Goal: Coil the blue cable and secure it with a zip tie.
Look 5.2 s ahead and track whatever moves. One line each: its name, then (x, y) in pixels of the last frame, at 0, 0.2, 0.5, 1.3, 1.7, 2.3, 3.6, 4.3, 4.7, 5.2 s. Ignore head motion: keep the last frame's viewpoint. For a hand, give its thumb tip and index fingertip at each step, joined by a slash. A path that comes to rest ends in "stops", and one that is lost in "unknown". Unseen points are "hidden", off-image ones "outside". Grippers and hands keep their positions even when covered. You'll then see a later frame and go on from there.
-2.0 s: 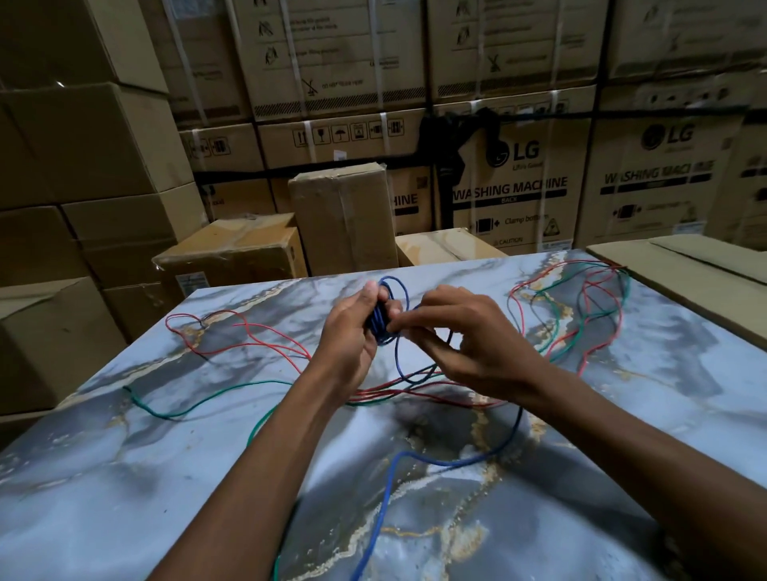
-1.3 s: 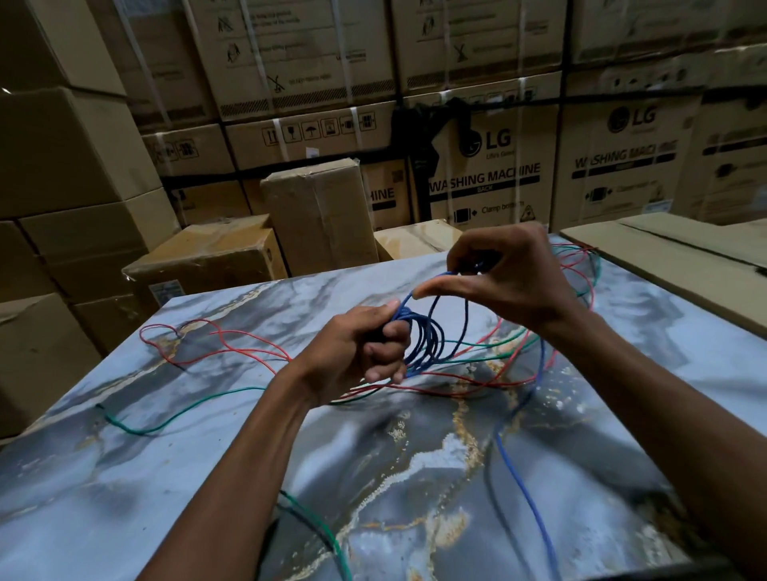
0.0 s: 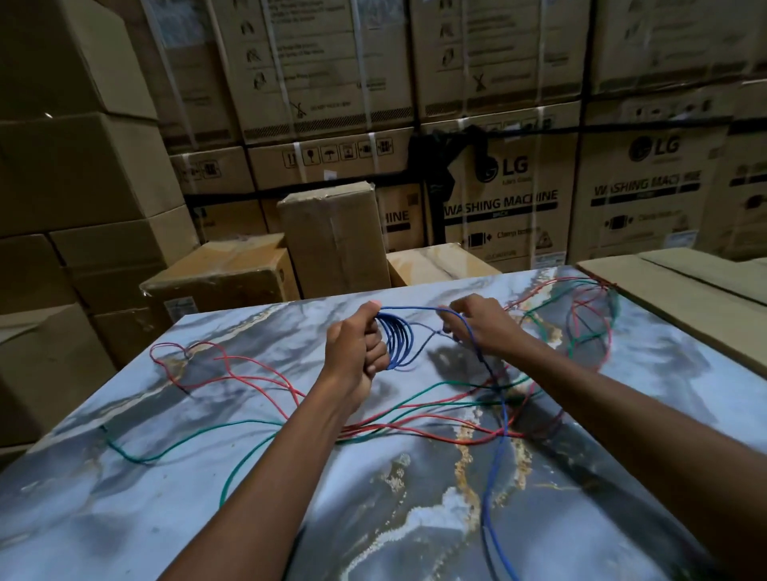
blue cable: (397, 338) (405, 339) (397, 338) (391, 334) (421, 353) (405, 338) (390, 339) (364, 321) (321, 312) (365, 308)
left hand: (381, 304)/(366, 334) (387, 305)/(369, 332) (374, 303)/(347, 335) (369, 299)/(356, 330) (398, 304)/(392, 340) (380, 300)/(367, 329) (365, 297)/(368, 325) (345, 294)/(363, 291) (295, 293)/(313, 283) (371, 306)/(388, 312)
right hand: (440, 307)/(455, 335) (464, 246)/(450, 254) (393, 295)/(385, 312) (398, 321)/(391, 331) (418, 303)/(416, 303) (422, 336)/(413, 343) (493, 302)/(484, 299) (421, 353)/(400, 340) (423, 340)/(406, 325) (401, 357)/(391, 358)

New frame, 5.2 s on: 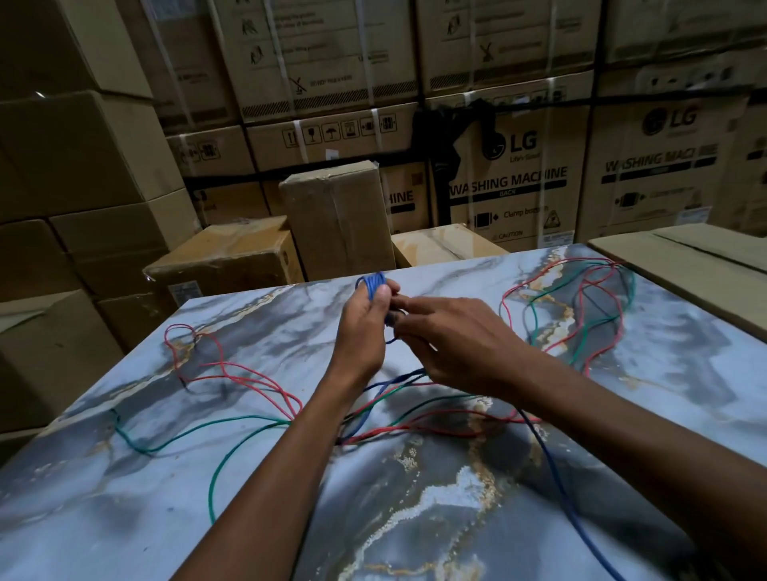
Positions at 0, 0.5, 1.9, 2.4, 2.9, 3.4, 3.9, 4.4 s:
blue cable: (374, 287) (417, 307) (381, 316) (352, 308) (370, 312) (376, 302) (325, 306) (356, 301)
left hand: (380, 286)/(398, 292) (424, 310)/(415, 337) (383, 291)/(363, 320) (353, 284)/(335, 310) (365, 283)/(357, 309) (386, 291)/(374, 323) (336, 297)/(331, 325) (368, 289)/(354, 321)
right hand: (412, 337)/(402, 338) (429, 315)/(442, 301) (490, 265)/(483, 282) (529, 268)/(530, 285) (441, 327)/(426, 305) (449, 255)/(441, 279) (539, 247)/(537, 258) (463, 301)/(468, 279)

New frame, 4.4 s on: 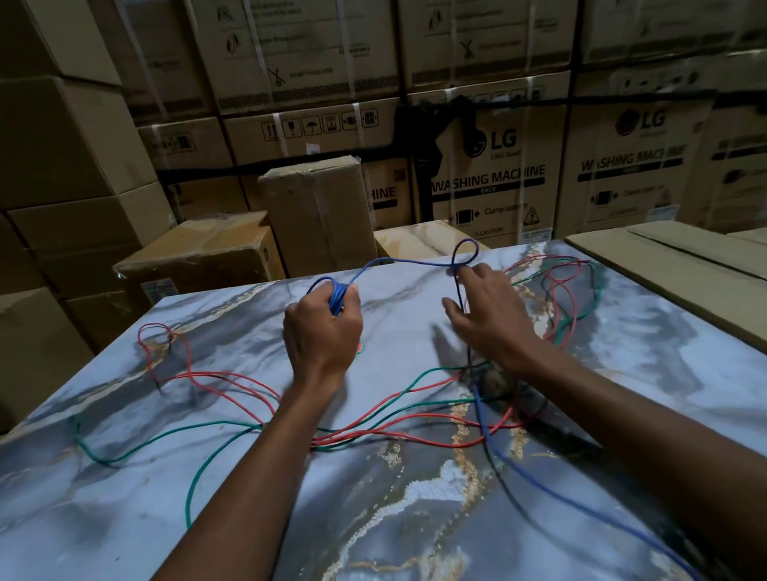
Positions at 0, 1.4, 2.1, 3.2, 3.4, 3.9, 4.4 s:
blue cable: (338, 297) (262, 299) (355, 311) (398, 333) (411, 328) (349, 291) (325, 275)
left hand: (350, 284)/(336, 317) (265, 285)/(270, 314) (363, 306)/(341, 331) (384, 290)/(371, 322) (384, 283)/(375, 313) (313, 273)/(320, 281) (292, 270)/(295, 272)
right hand: (446, 296)/(450, 274) (419, 297)/(422, 300) (497, 253)/(490, 254) (418, 268)/(434, 299) (444, 249)/(478, 296) (431, 304)/(420, 303) (424, 305)/(438, 302)

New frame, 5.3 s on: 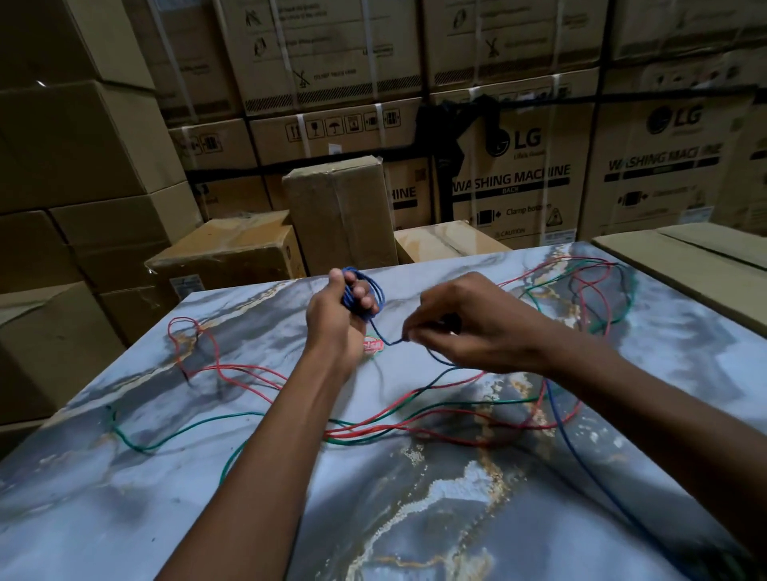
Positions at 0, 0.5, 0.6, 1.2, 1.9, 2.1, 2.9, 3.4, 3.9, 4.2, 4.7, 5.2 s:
blue cable: (363, 292) (438, 312) (429, 313) (430, 316) (430, 303) (432, 318) (402, 309) (374, 297) (322, 295) (344, 297) (408, 305) (432, 325)
left hand: (337, 270)/(356, 279) (420, 284)/(436, 308) (410, 284)/(426, 311) (401, 274)/(402, 303) (400, 268)/(404, 296) (406, 273)/(411, 308) (373, 268)/(368, 296) (336, 276)/(354, 289) (287, 285)/(299, 286) (306, 278)/(324, 282) (406, 272)/(423, 306) (411, 284)/(414, 318)
right hand: (415, 329)/(412, 341) (446, 260)/(439, 266) (442, 263)/(456, 273) (447, 313)/(445, 318) (444, 328)/(438, 326) (448, 325)/(433, 305) (515, 272)/(529, 282) (466, 324)/(434, 318) (442, 332)/(431, 312) (470, 316)/(449, 315) (423, 311)/(411, 313) (440, 291)/(444, 293)

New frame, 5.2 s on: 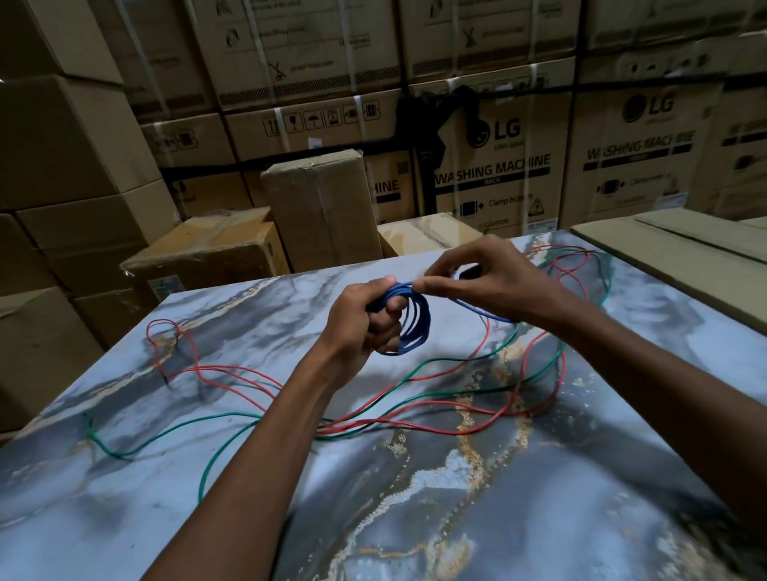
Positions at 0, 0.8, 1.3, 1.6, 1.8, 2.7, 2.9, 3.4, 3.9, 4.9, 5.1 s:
blue cable: (411, 317) (414, 309) (398, 313) (382, 317) (374, 322) (389, 312) (398, 308) (359, 294) (327, 292) (350, 285) (357, 286)
left hand: (389, 277)/(392, 310) (388, 258)/(383, 301) (382, 277)/(372, 303) (367, 287)/(363, 312) (362, 291)/(357, 312) (371, 274)/(364, 301) (377, 261)/(366, 299) (315, 254)/(327, 291) (270, 272)/(299, 291) (310, 260)/(345, 272) (329, 257)/(362, 279)
right hand: (417, 283)/(422, 285) (422, 322)/(420, 321) (443, 299)/(425, 280) (470, 267)/(460, 248) (466, 263)/(437, 233) (405, 283)/(396, 264) (420, 270)/(428, 281) (458, 245)/(446, 232) (437, 295)/(418, 276) (401, 339)/(384, 337) (392, 328)/(376, 325)

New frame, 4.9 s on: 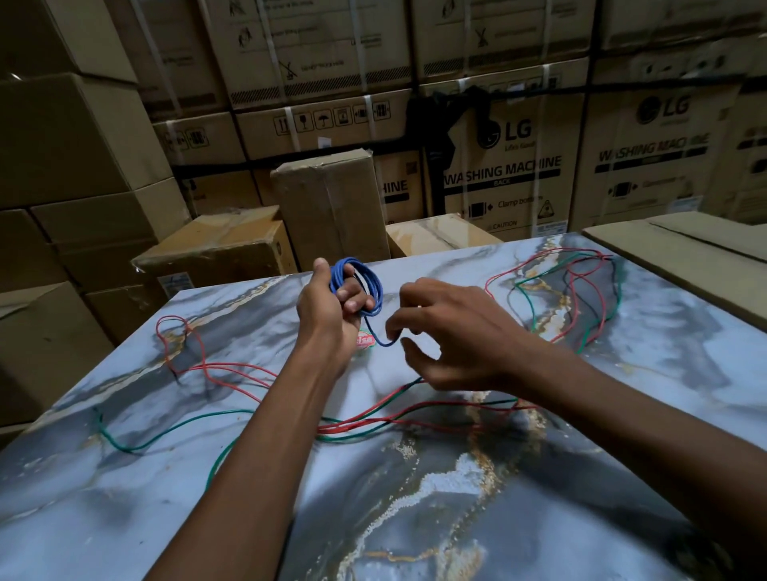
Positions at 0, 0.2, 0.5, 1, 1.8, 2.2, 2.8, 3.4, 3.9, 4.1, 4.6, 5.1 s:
blue cable: (361, 285) (368, 286) (410, 315) (405, 305) (400, 300) (396, 304) (403, 304) (392, 302) (368, 297) (357, 292) (390, 293) (420, 301)
left hand: (321, 259)/(355, 272) (340, 257)/(373, 279) (398, 278)/(414, 313) (377, 266)/(374, 298) (375, 270)/(368, 296) (375, 272)/(364, 298) (382, 267)/(368, 297) (362, 268)/(368, 295) (328, 275)/(351, 287) (318, 274)/(345, 283) (365, 266)/(391, 290) (405, 270)/(433, 308)
right hand: (412, 340)/(395, 338) (403, 329)/(387, 326) (415, 289)/(407, 281) (422, 271)/(413, 298) (409, 296)/(409, 306) (422, 310)/(408, 305) (413, 312)/(412, 313) (466, 259)/(463, 264) (462, 298)/(440, 282) (438, 321)/(416, 311) (404, 338)/(389, 338) (407, 299)/(409, 291)

